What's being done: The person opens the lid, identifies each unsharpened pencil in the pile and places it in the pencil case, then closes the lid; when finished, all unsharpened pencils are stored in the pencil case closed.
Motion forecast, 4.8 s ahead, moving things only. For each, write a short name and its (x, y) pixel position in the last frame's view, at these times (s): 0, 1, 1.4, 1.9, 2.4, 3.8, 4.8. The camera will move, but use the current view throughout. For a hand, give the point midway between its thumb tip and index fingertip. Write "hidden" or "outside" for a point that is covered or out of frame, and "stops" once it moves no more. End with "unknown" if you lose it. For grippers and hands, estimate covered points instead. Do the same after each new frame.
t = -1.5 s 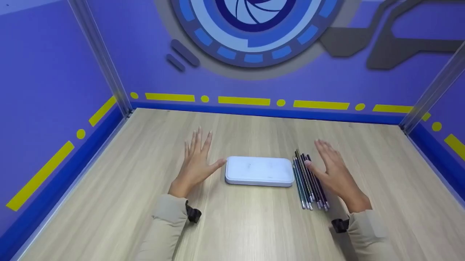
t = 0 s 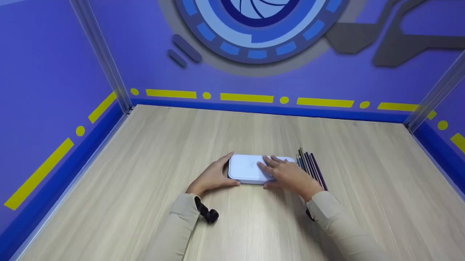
white hinged pencil case: (262, 169) (261, 169) (262, 169) (263, 168) (263, 169) (263, 158) (263, 159)
right hand: (264, 177) (263, 176) (266, 176) (282, 170) (296, 163) (303, 132) (295, 138)

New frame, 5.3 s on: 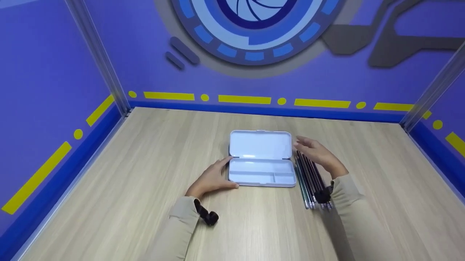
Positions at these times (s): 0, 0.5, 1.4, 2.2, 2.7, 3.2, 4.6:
dark purple pencil: hidden (319, 180) (320, 180) (324, 175) (320, 166) (305, 154) (264, 161)
right hand: (298, 143) (309, 155) (321, 178) (323, 175) (320, 167) (309, 157) (267, 164)

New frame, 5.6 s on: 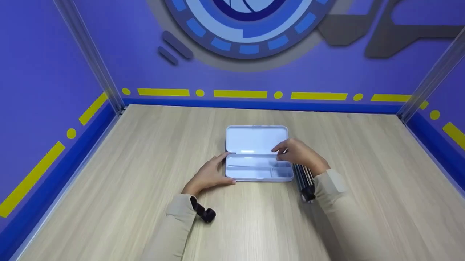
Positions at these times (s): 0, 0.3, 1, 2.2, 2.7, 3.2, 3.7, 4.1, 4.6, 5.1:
red pencil: hidden hidden (315, 174) (317, 175) (317, 173) (318, 172) (319, 170) (312, 163) (292, 150) (272, 148)
right hand: (278, 159) (290, 159) (312, 164) (315, 170) (316, 169) (317, 171) (317, 169) (310, 160) (289, 151) (271, 151)

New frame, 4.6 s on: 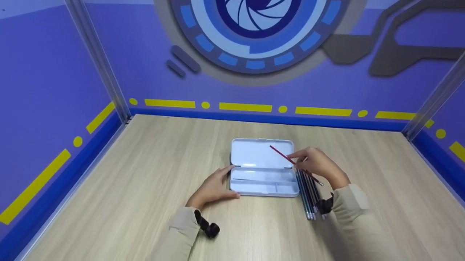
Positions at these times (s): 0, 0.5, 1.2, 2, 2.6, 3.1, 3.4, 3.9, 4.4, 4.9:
red pencil: (296, 165) (277, 163) (263, 179) stops
black pencil: hidden hidden hidden hidden (316, 189) (317, 187) (319, 185) (319, 185) (315, 176) (307, 164)
right hand: (294, 166) (275, 165) (266, 172) (305, 173) (317, 187) (319, 187) (319, 187) (319, 185) (315, 178) (308, 166)

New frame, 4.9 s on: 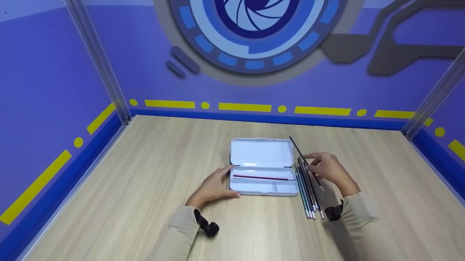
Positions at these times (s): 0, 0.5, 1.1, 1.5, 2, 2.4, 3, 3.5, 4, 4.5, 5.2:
black pencil: (307, 163) (288, 161) (265, 167) (263, 172) stops
dark blue pencil: (313, 191) hidden hidden hidden hidden (314, 190) (318, 188) (319, 186) (314, 174) (290, 163) (265, 177)
right hand: (308, 165) (290, 164) (270, 170) (277, 173) (301, 174) (313, 181) (315, 186) (316, 184) (315, 172) (290, 165) (274, 171)

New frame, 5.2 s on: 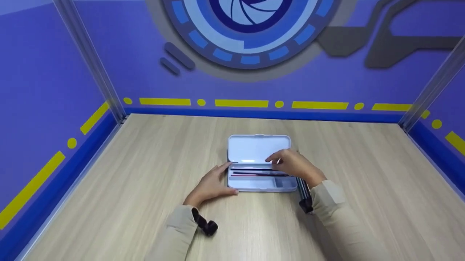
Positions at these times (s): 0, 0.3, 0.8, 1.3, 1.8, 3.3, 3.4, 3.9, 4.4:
gold pencil: (307, 177) (307, 177) (307, 177) (307, 177) (307, 177) (311, 174) (311, 173) (299, 161) (273, 163)
right hand: (272, 168) (280, 174) (277, 172) (291, 170) (311, 174) (315, 178) (314, 176) (302, 167) (279, 168)

